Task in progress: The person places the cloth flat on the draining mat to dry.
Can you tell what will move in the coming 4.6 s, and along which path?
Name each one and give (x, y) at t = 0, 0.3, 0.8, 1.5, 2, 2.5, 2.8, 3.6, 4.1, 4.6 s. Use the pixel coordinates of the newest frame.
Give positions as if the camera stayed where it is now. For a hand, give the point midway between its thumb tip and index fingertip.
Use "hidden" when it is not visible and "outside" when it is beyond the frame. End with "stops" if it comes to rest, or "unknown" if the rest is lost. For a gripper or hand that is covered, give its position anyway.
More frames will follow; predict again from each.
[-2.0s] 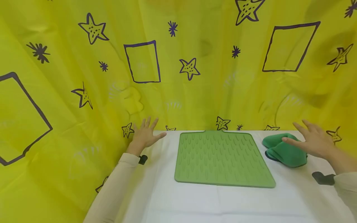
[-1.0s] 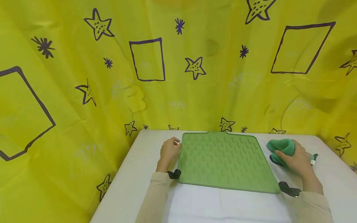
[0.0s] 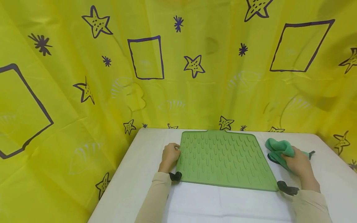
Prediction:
green cloth with black trim: (282, 152) (282, 154) (279, 147) (271, 139) (258, 140) (243, 142) (236, 143) (223, 153) stops
right hand: (290, 153) (291, 152) (292, 145) (282, 135) (269, 136) (253, 137) (246, 138) (228, 151) (228, 154) (229, 152)

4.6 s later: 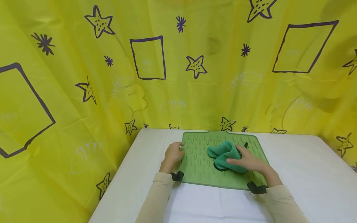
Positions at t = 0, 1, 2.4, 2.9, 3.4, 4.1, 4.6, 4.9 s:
green cloth with black trim: (226, 156) (228, 157) (227, 148) (225, 148) (217, 148) (219, 150) (220, 154) (221, 156)
left hand: (186, 149) (218, 166) (212, 150) (203, 139) (193, 134) (195, 142) (197, 156) (197, 163)
right hand: (231, 153) (248, 150) (255, 144) (252, 144) (247, 151) (253, 153) (259, 162) (262, 166)

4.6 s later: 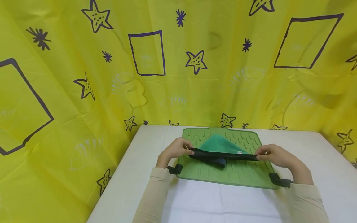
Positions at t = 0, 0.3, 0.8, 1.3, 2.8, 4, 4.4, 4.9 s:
green cloth with black trim: (220, 151) (221, 153) (221, 158) (221, 159) (224, 162) (226, 157) (226, 156) (223, 156)
left hand: (197, 153) (197, 159) (204, 152) (210, 159) (218, 156) (215, 144) (207, 140) (200, 146)
right hand: (259, 158) (262, 162) (254, 152) (240, 153) (240, 154) (241, 138) (247, 135) (249, 136)

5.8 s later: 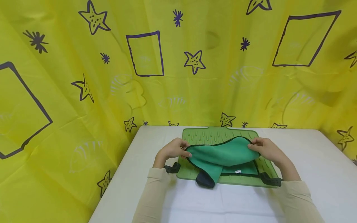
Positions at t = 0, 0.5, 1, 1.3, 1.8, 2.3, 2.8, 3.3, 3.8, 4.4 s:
green cloth with black trim: (223, 159) (223, 152) (223, 149) (222, 149) (222, 150) (221, 151) stops
left hand: (194, 152) (192, 136) (193, 128) (195, 125) (197, 124) (196, 129) (198, 146) (199, 171) (198, 176) (197, 173)
right hand: (251, 147) (256, 138) (254, 131) (253, 129) (250, 131) (249, 133) (255, 148) (259, 164) (256, 168) (261, 168)

